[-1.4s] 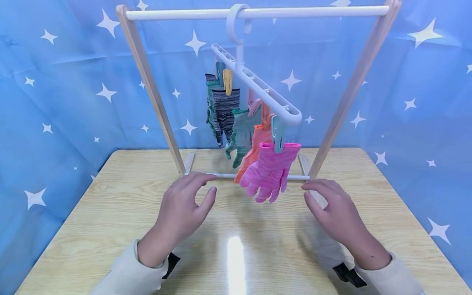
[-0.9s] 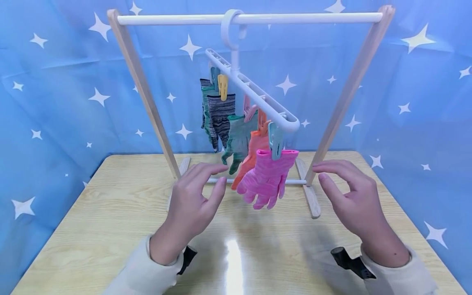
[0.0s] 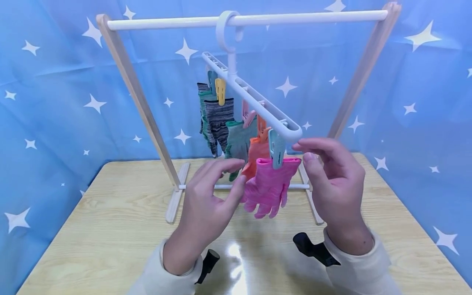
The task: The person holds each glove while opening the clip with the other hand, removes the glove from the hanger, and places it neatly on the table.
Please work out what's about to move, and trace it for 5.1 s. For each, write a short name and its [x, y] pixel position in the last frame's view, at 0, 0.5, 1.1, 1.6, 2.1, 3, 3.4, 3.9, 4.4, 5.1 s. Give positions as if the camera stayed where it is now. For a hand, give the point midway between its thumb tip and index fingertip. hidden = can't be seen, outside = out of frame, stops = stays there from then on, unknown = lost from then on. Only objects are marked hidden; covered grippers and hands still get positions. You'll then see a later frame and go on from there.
pink knit glove: [271, 185] [271, 185] [271, 185] [262, 185] [263, 184] [259, 192] [258, 193] [259, 193] [260, 195] [261, 197]
light teal clothespin: [277, 150] [277, 150] [274, 148] [265, 151] [266, 149] [259, 154] [259, 155] [260, 155] [260, 158] [261, 160]
left hand: [251, 171] [258, 170] [261, 168] [262, 170] [266, 173] [260, 174] [260, 173] [261, 173] stops
right hand: [311, 149] [294, 143] [285, 137] [272, 140] [270, 139] [260, 143] [259, 145] [260, 143] [262, 148] [263, 149]

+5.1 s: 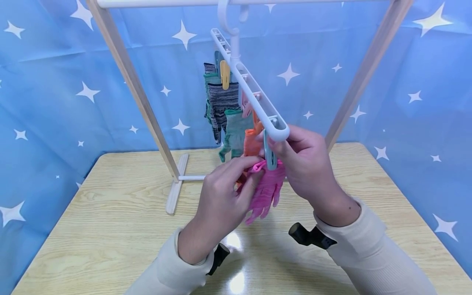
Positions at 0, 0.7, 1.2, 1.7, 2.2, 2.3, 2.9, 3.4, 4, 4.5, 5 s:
white plastic clip hanger: [242, 74] [242, 73] [243, 73] [243, 74] [244, 75] [244, 74] [246, 76] [245, 75] [250, 73] [252, 68] [252, 68]
light teal clothespin: [270, 151] [271, 150] [272, 150] [275, 148] [277, 147] [278, 148] [283, 147] [283, 150] [291, 132] [322, 113] [322, 113]
left hand: [269, 167] [270, 169] [271, 169] [273, 171] [273, 171] [274, 172] [274, 172] [272, 173] [276, 173] [275, 174] [267, 168]
right hand: [270, 138] [271, 136] [272, 136] [274, 134] [275, 136] [276, 135] [282, 135] [282, 135] [289, 143] [297, 158] [313, 161]

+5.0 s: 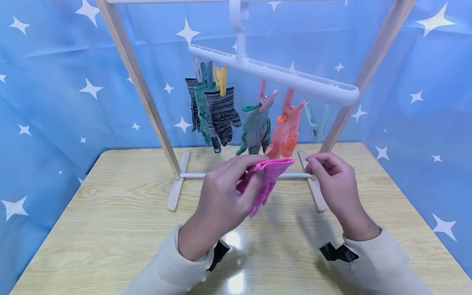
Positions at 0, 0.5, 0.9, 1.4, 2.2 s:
pink knit glove: [266, 181] [266, 179] [255, 185] [256, 187] [229, 192]
left hand: [269, 165] [270, 163] [260, 165] [264, 165] [241, 164]
right hand: [314, 160] [333, 158] [325, 164] [320, 172] [319, 180]

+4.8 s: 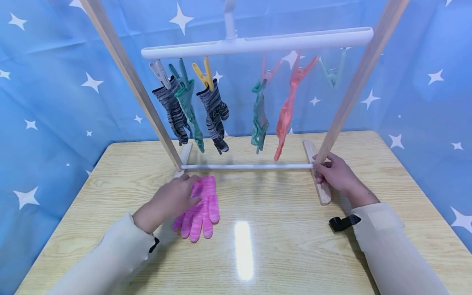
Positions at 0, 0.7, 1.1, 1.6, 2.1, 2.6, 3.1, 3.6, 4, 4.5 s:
pink knit glove: [201, 207] [201, 205] [197, 203] [194, 197] [194, 195] [184, 191] stops
left hand: [206, 190] [213, 208] [209, 205] [207, 200] [205, 199] [205, 200] [216, 195] [236, 188] [250, 175] [268, 167]

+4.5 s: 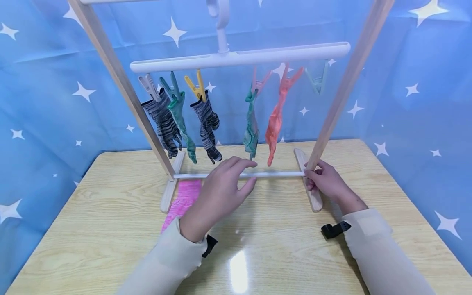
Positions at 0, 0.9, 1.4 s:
left hand: [263, 173] [276, 156] [276, 154]
right hand: [311, 167] [324, 155] [332, 148]

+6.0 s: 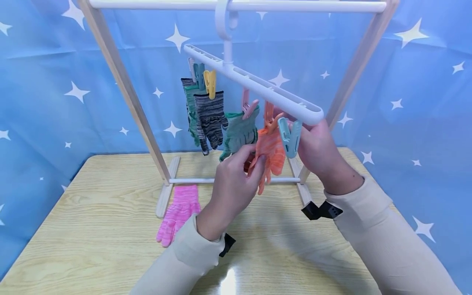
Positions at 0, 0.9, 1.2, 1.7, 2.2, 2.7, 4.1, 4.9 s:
orange knit glove: [270, 152] [271, 160] [273, 161] [273, 161] [273, 163] [274, 164] [278, 168] [275, 175]
left hand: [270, 153] [273, 162] [274, 163] [274, 164] [276, 164] stops
right hand: [285, 108] [277, 110] [279, 108] [280, 109] [280, 109] [280, 111] [279, 115] [275, 114]

